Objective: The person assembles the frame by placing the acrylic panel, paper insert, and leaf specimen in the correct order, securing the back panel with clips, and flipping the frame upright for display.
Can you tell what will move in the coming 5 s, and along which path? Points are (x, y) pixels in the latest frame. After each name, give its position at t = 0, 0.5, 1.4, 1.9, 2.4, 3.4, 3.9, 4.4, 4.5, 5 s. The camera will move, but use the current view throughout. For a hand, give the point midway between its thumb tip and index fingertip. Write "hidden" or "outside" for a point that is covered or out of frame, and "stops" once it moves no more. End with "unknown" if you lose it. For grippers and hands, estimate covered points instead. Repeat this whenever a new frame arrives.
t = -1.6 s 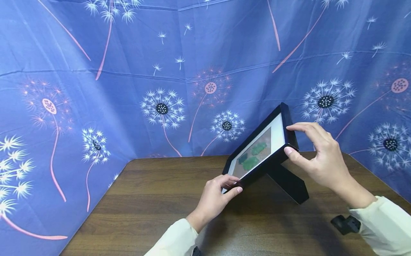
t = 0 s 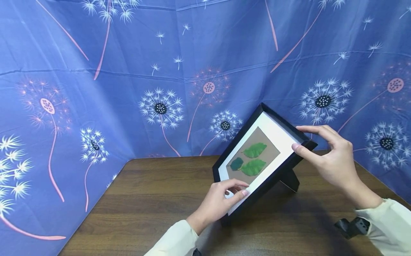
black picture frame with leaves: (259, 159) (257, 167) (256, 176) (257, 177) (254, 176) (250, 172) (251, 172) (251, 172) (251, 171) (252, 166)
left hand: (252, 190) (221, 168) (214, 169) (216, 169) (213, 170) (211, 177) (212, 173) (212, 176) (213, 177) (216, 180)
right hand: (302, 137) (308, 133) (311, 131) (312, 140) (308, 138) (303, 124) (301, 154) (299, 165) (299, 164) (296, 156)

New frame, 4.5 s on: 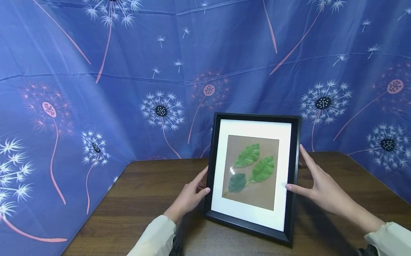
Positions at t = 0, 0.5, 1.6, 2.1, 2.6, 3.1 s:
black picture frame with leaves: (251, 173) (252, 168) (251, 165) (246, 159) (245, 158) hidden
left hand: (213, 179) (217, 182) (216, 187) (213, 181) (213, 180) unknown
right hand: (299, 165) (296, 157) (300, 190) (291, 182) (289, 181) unknown

